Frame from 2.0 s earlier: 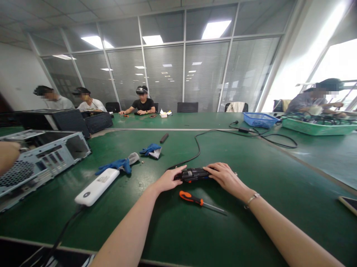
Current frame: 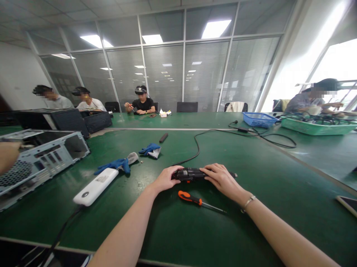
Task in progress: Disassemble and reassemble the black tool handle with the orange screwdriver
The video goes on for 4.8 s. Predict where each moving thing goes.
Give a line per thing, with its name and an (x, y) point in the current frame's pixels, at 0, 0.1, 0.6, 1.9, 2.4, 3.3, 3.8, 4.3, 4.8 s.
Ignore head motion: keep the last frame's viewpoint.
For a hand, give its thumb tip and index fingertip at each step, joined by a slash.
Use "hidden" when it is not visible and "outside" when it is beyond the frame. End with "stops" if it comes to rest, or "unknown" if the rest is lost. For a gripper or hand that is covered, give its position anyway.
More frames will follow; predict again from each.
left hand: (180, 183)/(185, 169) (180, 183)/(185, 170) (184, 181)/(186, 169) (186, 181)/(188, 165) (185, 179)/(189, 168) (182, 183)/(184, 168) (182, 179)/(183, 169) (182, 178)/(183, 170) (185, 181)/(188, 169)

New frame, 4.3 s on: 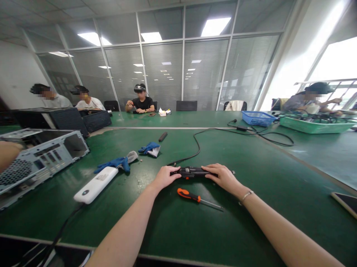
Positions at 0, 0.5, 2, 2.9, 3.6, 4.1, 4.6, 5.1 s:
orange-handled screwdriver: (197, 199) (197, 199) (199, 170) (193, 174) stops
black corded power tool body: (199, 174) (199, 174) (197, 179) (218, 177) (222, 178) stops
black plastic casing half: (196, 170) (197, 170) (190, 174) (187, 174) (220, 176) stops
left hand: (181, 176)/(182, 168) (184, 179)/(187, 167) (186, 184)/(188, 173) (187, 181)/(188, 174) (186, 181)/(192, 174) stops
right hand: (207, 175)/(201, 167) (207, 175)/(201, 168) (199, 176)/(199, 162) (195, 180)/(190, 170) (195, 178)/(193, 167) (196, 179)/(192, 169) (196, 179)/(193, 167) (195, 178)/(193, 165)

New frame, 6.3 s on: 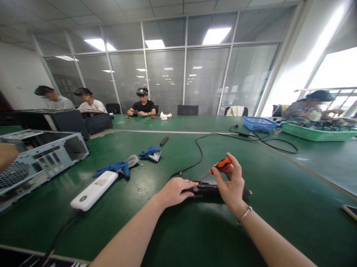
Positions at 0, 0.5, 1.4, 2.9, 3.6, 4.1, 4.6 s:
orange-handled screwdriver: (214, 170) (213, 170) (204, 172) stops
black corded power tool body: (211, 192) (211, 192) (206, 193) (201, 192) stops
black plastic casing half: (208, 188) (208, 189) (203, 188) (198, 188) (207, 187) (199, 186) (199, 186)
left hand: (195, 196)/(199, 186) (194, 196)/(198, 186) (195, 197)/(198, 185) (194, 196)/(198, 185) (194, 197)/(198, 186) (190, 195)/(196, 183) (183, 191)/(186, 187)
right hand: (214, 170)/(228, 155) (214, 171)/(226, 155) (205, 175)/(207, 159) (202, 178)/(202, 164) stops

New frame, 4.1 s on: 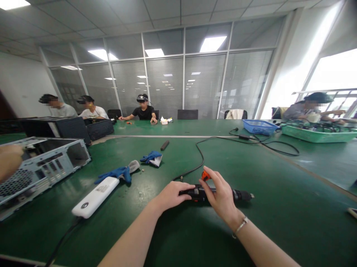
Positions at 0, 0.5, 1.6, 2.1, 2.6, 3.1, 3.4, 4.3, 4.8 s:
orange-handled screwdriver: (204, 177) (205, 176) (202, 183) (196, 182) (195, 184) (196, 186) (194, 187) stops
black corded power tool body: (202, 195) (202, 195) (212, 195) (227, 195) stops
black plastic casing half: (201, 191) (201, 191) (211, 191) (226, 191) stops
left hand: (192, 200)/(197, 188) (185, 196)/(188, 192) (190, 194)/(194, 193) stops
right hand: (204, 183)/(203, 168) (205, 182)/(205, 167) (202, 188)/(203, 176) (199, 188)/(194, 174) (196, 190)/(192, 177) (197, 190)/(193, 178) stops

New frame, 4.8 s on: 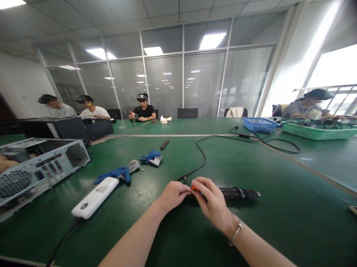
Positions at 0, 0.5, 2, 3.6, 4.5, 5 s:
orange-handled screwdriver: (195, 188) (194, 185) (195, 188) (204, 229) stops
black plastic casing half: (224, 191) (224, 190) (223, 190) (215, 190) hidden hidden
right hand: (198, 192)/(192, 181) (197, 192)/(191, 179) (198, 194)/(195, 184) (225, 198)/(217, 186) unknown

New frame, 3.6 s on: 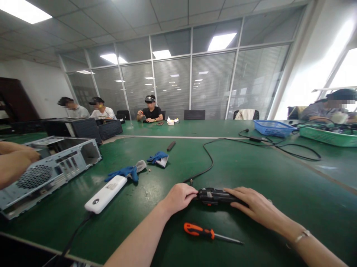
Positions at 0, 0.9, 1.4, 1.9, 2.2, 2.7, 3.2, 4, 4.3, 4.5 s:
black corded power tool body: (226, 200) hidden hidden hidden (338, 204) (338, 204) (338, 204) (326, 199) (323, 197) (286, 186)
black plastic casing half: (222, 194) hidden hidden hidden (282, 183) (261, 181) (211, 199) (213, 205) stops
left hand: (196, 195)/(200, 194) (197, 197)/(201, 194) (196, 196)/(200, 194) (196, 198)/(201, 195) (196, 197)/(200, 195) (196, 196)/(201, 192) (197, 209)/(197, 183) (200, 217)/(199, 196) stops

